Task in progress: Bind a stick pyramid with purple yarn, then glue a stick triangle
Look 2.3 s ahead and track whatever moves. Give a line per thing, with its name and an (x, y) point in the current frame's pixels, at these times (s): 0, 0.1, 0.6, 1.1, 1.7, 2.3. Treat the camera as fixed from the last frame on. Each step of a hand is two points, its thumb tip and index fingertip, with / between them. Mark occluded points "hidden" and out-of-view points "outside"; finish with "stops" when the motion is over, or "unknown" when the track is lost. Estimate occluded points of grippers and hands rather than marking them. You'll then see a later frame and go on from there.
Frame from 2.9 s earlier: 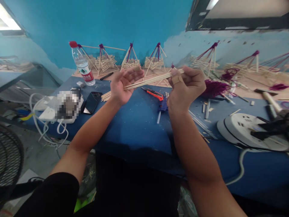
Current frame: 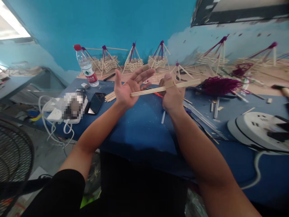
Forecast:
bundle of thin wooden sticks: (165, 88) (165, 89) (170, 87) (165, 81) (152, 70) (154, 72)
blue hot glue gun: (168, 105) (168, 105) (168, 105) (168, 105) (171, 105) (186, 101)
left hand: (143, 63)/(151, 68) (143, 63)/(151, 68) (159, 90)/(152, 93) (156, 86)/(145, 91) (143, 78)/(137, 84) (144, 80)/(138, 85)
right hand: (171, 73)/(163, 92) (170, 72)/(163, 92) (163, 72)/(162, 92) (180, 67)/(168, 88) (173, 109)/(175, 104) (189, 108)/(189, 101)

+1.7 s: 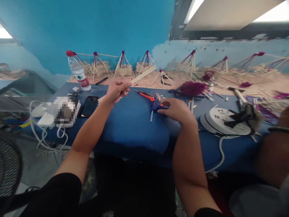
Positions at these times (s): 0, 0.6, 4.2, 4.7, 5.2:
bundle of thin wooden sticks: (140, 77) (142, 78) (143, 79) (137, 71) (119, 63)
blue hot glue gun: (158, 106) (168, 102) (166, 106) stops
dark blue cutting pliers: hidden hidden (183, 85) (212, 53) (137, 81)
left hand: (133, 83)/(128, 88) (134, 85)/(129, 89) (136, 86)/(130, 91) (131, 79)/(126, 85) (117, 73)/(117, 79)
right hand: (160, 109)/(161, 105) (172, 108)/(171, 102) (176, 86)/(179, 83) (212, 53)/(211, 58) (133, 76)/(134, 82)

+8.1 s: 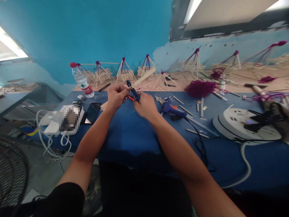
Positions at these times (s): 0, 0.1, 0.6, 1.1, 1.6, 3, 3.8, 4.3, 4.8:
bundle of thin wooden sticks: (140, 80) (140, 80) (140, 81) (139, 81) (139, 80) (136, 79) (134, 85) (142, 99) (151, 97)
dark blue cutting pliers: (134, 92) (134, 92) (133, 92) (133, 92) (133, 92) hidden (138, 92) (139, 110) (144, 111)
left hand: (132, 88)/(125, 94) (132, 88)/(125, 95) (130, 89)/(124, 96) (130, 90)/(125, 96) (129, 90)/(125, 95) (129, 87)/(126, 91) (127, 88)/(126, 76) (129, 95)/(139, 100) (140, 101)/(135, 106)

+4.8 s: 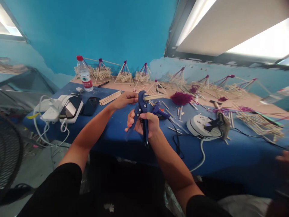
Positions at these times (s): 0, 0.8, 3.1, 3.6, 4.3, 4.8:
bundle of thin wooden sticks: (148, 98) (146, 105) hidden hidden (134, 110) (136, 108)
dark blue cutting pliers: (143, 107) (139, 111) (120, 105) (117, 103) (136, 115) (137, 111)
right hand: (141, 115)/(133, 116) (142, 122)/(130, 120) (117, 111)/(114, 108) (114, 108)/(115, 107) (137, 111)/(147, 113) (139, 109)/(152, 108)

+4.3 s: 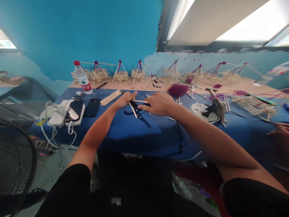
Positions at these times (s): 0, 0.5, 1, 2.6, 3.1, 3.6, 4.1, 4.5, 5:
bundle of thin wooden sticks: (135, 106) (137, 105) (136, 108) (135, 78) (135, 79) (132, 77) (122, 73) (127, 74) (124, 73)
dark blue cutting pliers: (137, 111) (138, 107) (138, 110) (153, 109) (141, 105) (137, 106) (137, 81) (137, 87) (138, 89)
left hand: (140, 91)/(128, 102) (139, 91)/(129, 100) (141, 93)/(128, 101) (127, 83)/(127, 92) (128, 86)/(129, 91) (127, 85)/(129, 89) (124, 82)/(124, 84) (125, 82)/(124, 87) (127, 83)/(122, 87)
right hand: (137, 106)/(148, 107) (139, 105)/(151, 103) (140, 107)/(152, 105) (157, 112)/(163, 110) (146, 111)/(148, 110) (140, 112)/(141, 113) (138, 90)/(138, 90) (138, 94)/(138, 93) (138, 96)/(138, 95)

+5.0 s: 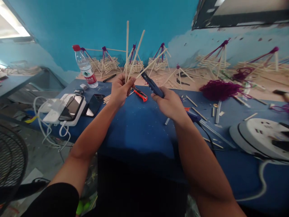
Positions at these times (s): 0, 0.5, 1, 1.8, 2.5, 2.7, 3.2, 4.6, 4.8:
bundle of thin wooden sticks: (133, 60) (135, 63) (141, 65) (144, 65) (144, 73) (144, 75) (130, 66) hidden (115, 59)
dark blue cutting pliers: (152, 85) (150, 84) (149, 84) (149, 86) (146, 91) (144, 92) (148, 91) (128, 121) (129, 119)
left hand: (137, 75)/(128, 82) (138, 82)/(128, 85) (141, 84)/(129, 86) (143, 84)/(129, 85) (136, 89)/(131, 87) (136, 90)/(131, 89) (133, 85)/(129, 86) unknown
right hand: (152, 95)/(152, 94) (150, 95)/(149, 96) (148, 96)/(149, 99) (146, 97)/(148, 100) (143, 99)/(149, 108) (142, 100)/(147, 110) (143, 97)/(147, 105) (131, 132)/(147, 136) (134, 133)/(142, 136)

